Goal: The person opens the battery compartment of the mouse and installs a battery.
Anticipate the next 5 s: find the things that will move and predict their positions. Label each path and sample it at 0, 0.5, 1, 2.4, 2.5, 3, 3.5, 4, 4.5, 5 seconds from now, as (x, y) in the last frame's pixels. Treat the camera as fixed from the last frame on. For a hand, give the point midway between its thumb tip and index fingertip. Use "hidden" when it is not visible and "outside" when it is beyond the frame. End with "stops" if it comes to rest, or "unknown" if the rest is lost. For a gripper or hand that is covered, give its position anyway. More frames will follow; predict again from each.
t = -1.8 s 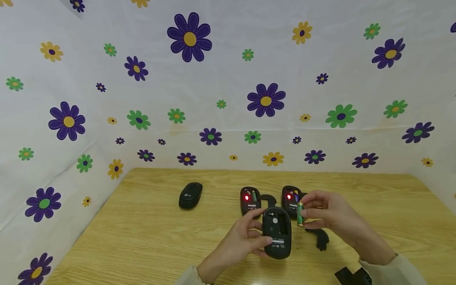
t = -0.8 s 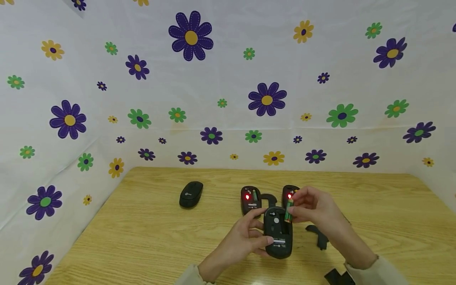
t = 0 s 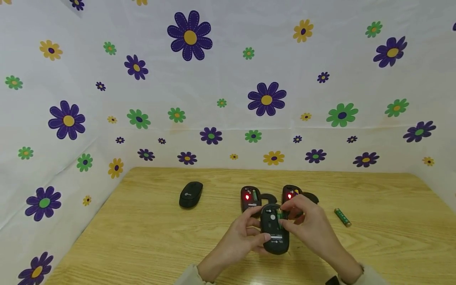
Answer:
black wireless mouse: (274, 229) (276, 230) (277, 230) (278, 232) (278, 231) (280, 226) (287, 233) (294, 237) (298, 240) (300, 240)
green AA battery: (280, 218) (281, 220) (282, 221) (283, 225) (283, 224) (284, 216) (292, 225) (299, 230) (302, 231) (304, 232)
left hand: (268, 218) (268, 218) (269, 218) (270, 219) (270, 219) (272, 214) (279, 223) (288, 229) (292, 231) (294, 234)
right hand: (280, 212) (280, 205) (277, 207) (277, 210) (278, 210) (284, 212) (293, 221) (300, 227) (303, 230) (306, 230)

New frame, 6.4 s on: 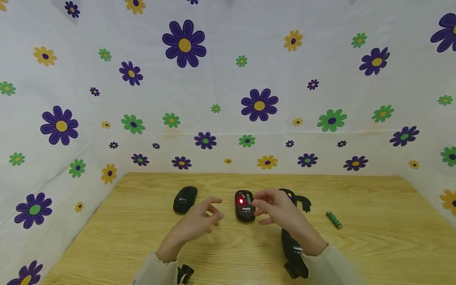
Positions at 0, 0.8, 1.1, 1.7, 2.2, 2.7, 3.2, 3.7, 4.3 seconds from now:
black wireless mouse: (185, 199) (185, 199) (185, 199) (185, 199) (185, 199) (185, 200) (189, 202) (198, 197) (214, 198)
left hand: (225, 206) (192, 193) (183, 189) (177, 186) (178, 188) (181, 191) (186, 192) (194, 188) (210, 189)
right hand: (253, 198) (227, 198) (216, 200) (206, 197) (203, 192) (196, 193) (198, 195) (207, 192) (225, 193)

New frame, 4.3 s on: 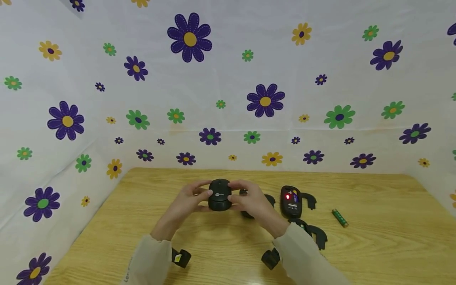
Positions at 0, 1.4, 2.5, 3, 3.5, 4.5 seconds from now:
black wireless mouse: (219, 195) (265, 216) (272, 225) (272, 222) (273, 228) (276, 233)
left hand: (214, 186) (256, 205) (262, 218) (268, 225) (270, 221) (270, 220)
right hand: (229, 190) (274, 212) (280, 217) (279, 220) (280, 217) (278, 216)

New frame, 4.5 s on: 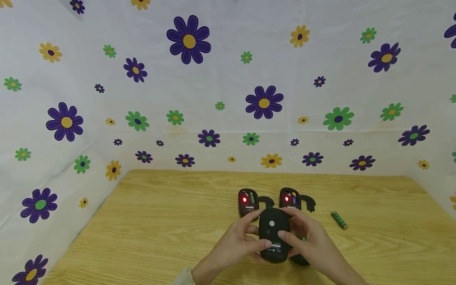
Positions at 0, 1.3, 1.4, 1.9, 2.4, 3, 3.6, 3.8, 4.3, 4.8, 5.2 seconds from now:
black wireless mouse: (274, 235) (272, 235) (273, 236) (265, 232) (253, 227) (242, 229) (240, 229) (239, 228) (240, 228) (245, 229) (247, 230)
black battery cover: (277, 215) (277, 210) (279, 210) (287, 205) (280, 214) (272, 222) (269, 229) (270, 229) (272, 238) stops
left hand: (268, 222) (267, 222) (267, 223) (260, 220) (248, 215) (239, 217) (236, 217) (235, 216) (235, 217) (240, 217) (243, 218)
right hand: (277, 218) (279, 213) (281, 212) (290, 204) (282, 214) (272, 220) (267, 226) (269, 226) (282, 215) (305, 207) (327, 201)

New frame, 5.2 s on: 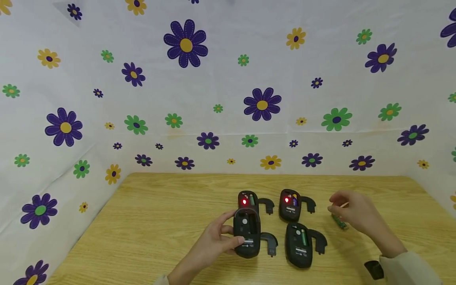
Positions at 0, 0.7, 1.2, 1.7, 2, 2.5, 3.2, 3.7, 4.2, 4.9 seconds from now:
black wireless mouse: (247, 233) (250, 234) (252, 236) (252, 236) (252, 236) (253, 236) (260, 237) (265, 238) (267, 238) (270, 239)
green AA battery: (339, 222) (339, 222) (339, 222) (340, 221) (341, 220) (338, 221) (329, 217) (322, 216) (306, 216) (290, 218)
left hand: (242, 220) (245, 221) (246, 223) (246, 223) (247, 223) (247, 222) (254, 223) (259, 226) (261, 226) (263, 226)
right hand: (327, 202) (342, 205) (337, 211) (332, 215) (334, 214) (333, 213) (324, 209) (317, 208) (301, 207) (287, 208)

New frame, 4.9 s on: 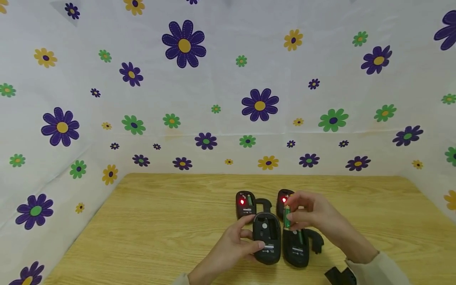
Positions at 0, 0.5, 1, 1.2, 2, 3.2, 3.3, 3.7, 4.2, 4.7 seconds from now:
black wireless mouse: (267, 238) (269, 238) (268, 236) (266, 235) (269, 235) (267, 235) (266, 235) (256, 233) (250, 241) (247, 240)
green AA battery: (287, 217) (277, 219) (274, 225) (272, 226) (274, 227) (273, 230) (272, 230) (261, 224) (255, 232) (252, 231)
left hand: (261, 226) (262, 226) (261, 223) (261, 222) (262, 222) (261, 223) (260, 222) (251, 222) (245, 234) (242, 235)
right hand: (284, 208) (276, 211) (271, 216) (271, 208) (268, 213) (267, 215) (267, 215) (263, 223) (258, 233) (256, 232)

